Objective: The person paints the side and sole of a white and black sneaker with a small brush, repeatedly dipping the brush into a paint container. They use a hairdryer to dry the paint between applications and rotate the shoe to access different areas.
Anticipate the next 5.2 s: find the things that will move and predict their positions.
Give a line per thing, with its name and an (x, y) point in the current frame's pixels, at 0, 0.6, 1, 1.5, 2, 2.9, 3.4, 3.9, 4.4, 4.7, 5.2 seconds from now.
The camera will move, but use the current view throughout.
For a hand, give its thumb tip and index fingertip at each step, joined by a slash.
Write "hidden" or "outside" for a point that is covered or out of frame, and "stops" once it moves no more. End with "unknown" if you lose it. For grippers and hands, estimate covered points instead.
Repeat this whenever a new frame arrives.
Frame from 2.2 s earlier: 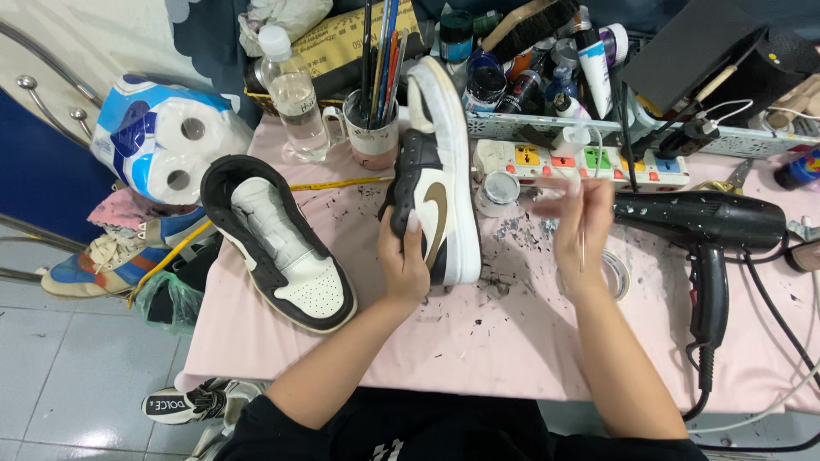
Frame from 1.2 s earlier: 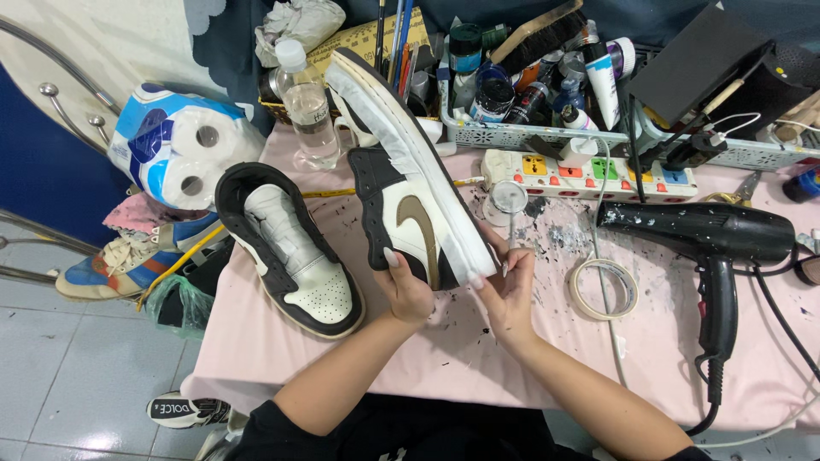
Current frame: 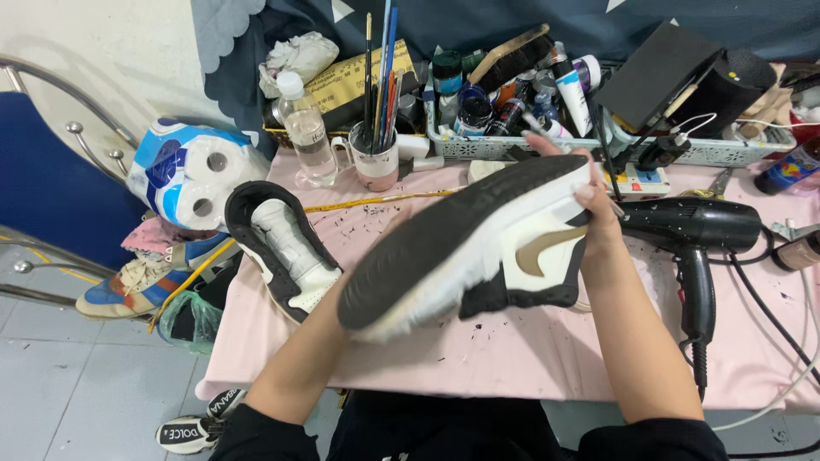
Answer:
white and black sneaker with brown swoosh: (474, 246) (453, 228) (437, 217) (443, 214) (441, 225) (456, 231) (465, 237) (474, 242) (446, 226) stops
clear-handled paintbrush: (570, 164) (550, 136) (542, 189) (564, 202) (606, 181) (625, 211) (591, 207) (612, 208) (605, 200) (646, 196) (575, 182)
small jar of white paint: (486, 204) (486, 204) (486, 204) (504, 221) (536, 211) (543, 199) stops
left hand: (415, 199)/(465, 215) (417, 206)/(431, 191) (391, 199)/(409, 185) (404, 193)/(409, 183) (406, 203)/(409, 198) (421, 209)/(423, 198) (428, 216)/(429, 201) (436, 220)/(436, 203) (407, 205)/(433, 201) (407, 205)/(425, 199) (409, 206)/(422, 197)
right hand: (577, 191)/(572, 166) (541, 148)/(562, 150) (485, 216)/(525, 195) (505, 244)/(540, 216) (531, 234)/(570, 215) (604, 204)/(604, 210) (567, 205)/(574, 211) (625, 196)/(621, 208) (601, 188)/(600, 202) (650, 177)/(644, 195) (543, 183)/(546, 189)

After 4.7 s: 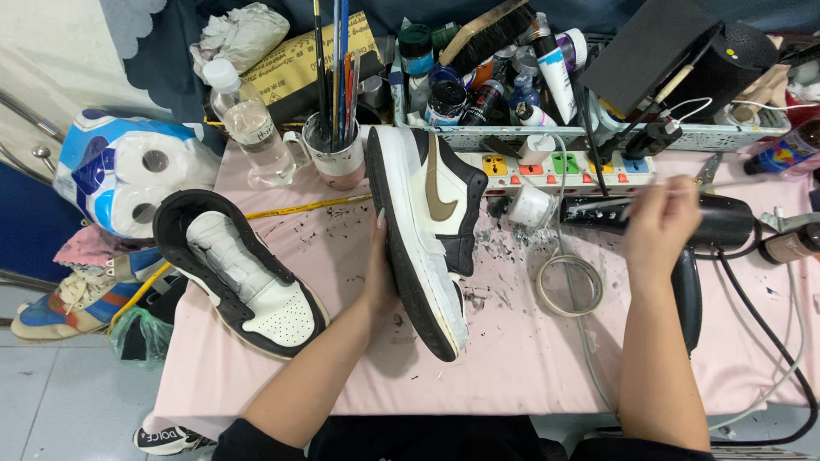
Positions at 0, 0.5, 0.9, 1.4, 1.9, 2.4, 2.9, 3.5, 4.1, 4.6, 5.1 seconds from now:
white and black sneaker with brown swoosh: (423, 236) (427, 236) (436, 240) (456, 245) (462, 254) (464, 266) stops
clear-handled paintbrush: (647, 196) (568, 183) (559, 191) (644, 206) (606, 222) (575, 214) (594, 219) (569, 231) (586, 218) (595, 226) (586, 227)
left hand: (380, 216)/(403, 202) (383, 215)/(399, 201) (393, 219)/(400, 199) (411, 226)/(413, 201) (416, 234)/(422, 206) (429, 244)/(434, 214) stops
right hand: (652, 175)/(645, 195) (532, 184)/(536, 190) (522, 194)/(531, 197) (654, 187)/(644, 204) (568, 206)/(589, 212) (530, 225)/(545, 225) (534, 229)/(551, 226) (519, 244)/(536, 241) (527, 234)/(543, 231) (537, 235)/(555, 229) (530, 235)/(550, 230)

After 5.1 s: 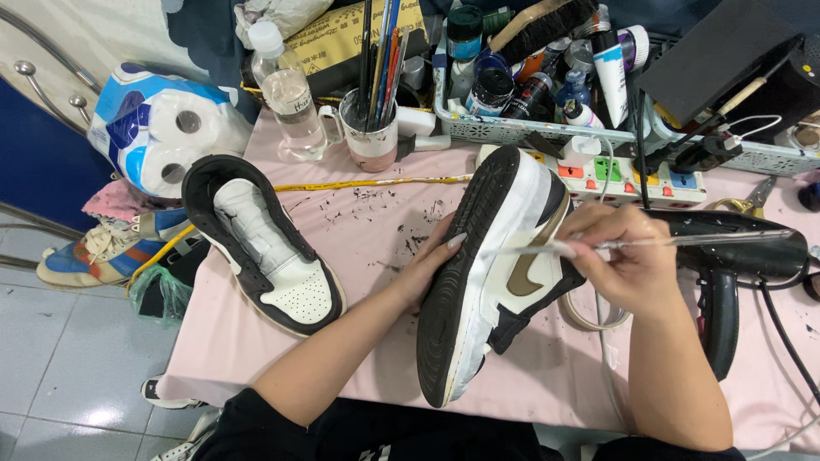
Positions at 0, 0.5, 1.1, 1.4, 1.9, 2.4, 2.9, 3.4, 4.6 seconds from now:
clear-handled paintbrush: (637, 243) (654, 233) (654, 238) (662, 226) stops
right hand: (572, 244)/(595, 241) (581, 228)/(606, 229) (588, 231)/(614, 231) (595, 216)/(624, 219) (597, 219)/(624, 223) (600, 221)/(627, 222) (592, 224)/(618, 222) (602, 210)/(631, 213) (602, 218)/(630, 219)

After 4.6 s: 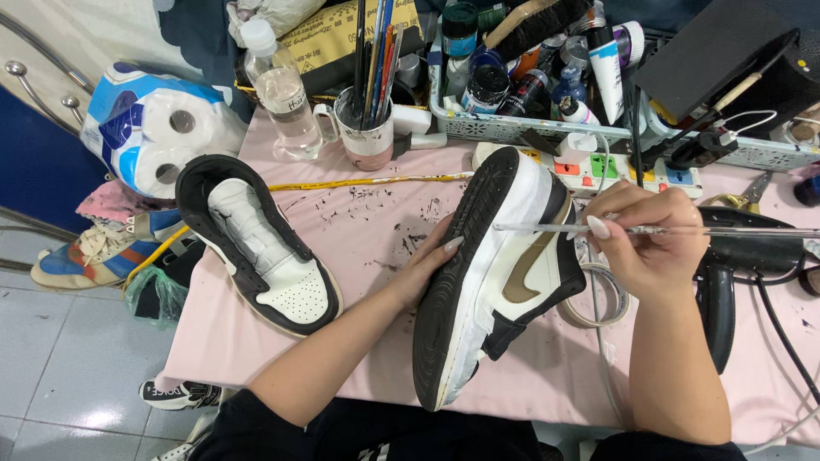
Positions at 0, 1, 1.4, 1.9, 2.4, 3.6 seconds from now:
clear-handled paintbrush: (657, 229) (669, 272) (656, 281) (647, 293) (658, 288) (653, 296)
right hand: (599, 216)/(628, 217) (632, 218)/(650, 235) (615, 224)/(630, 232) (605, 236)/(625, 247) (631, 229)/(631, 245) (617, 239)/(631, 252)

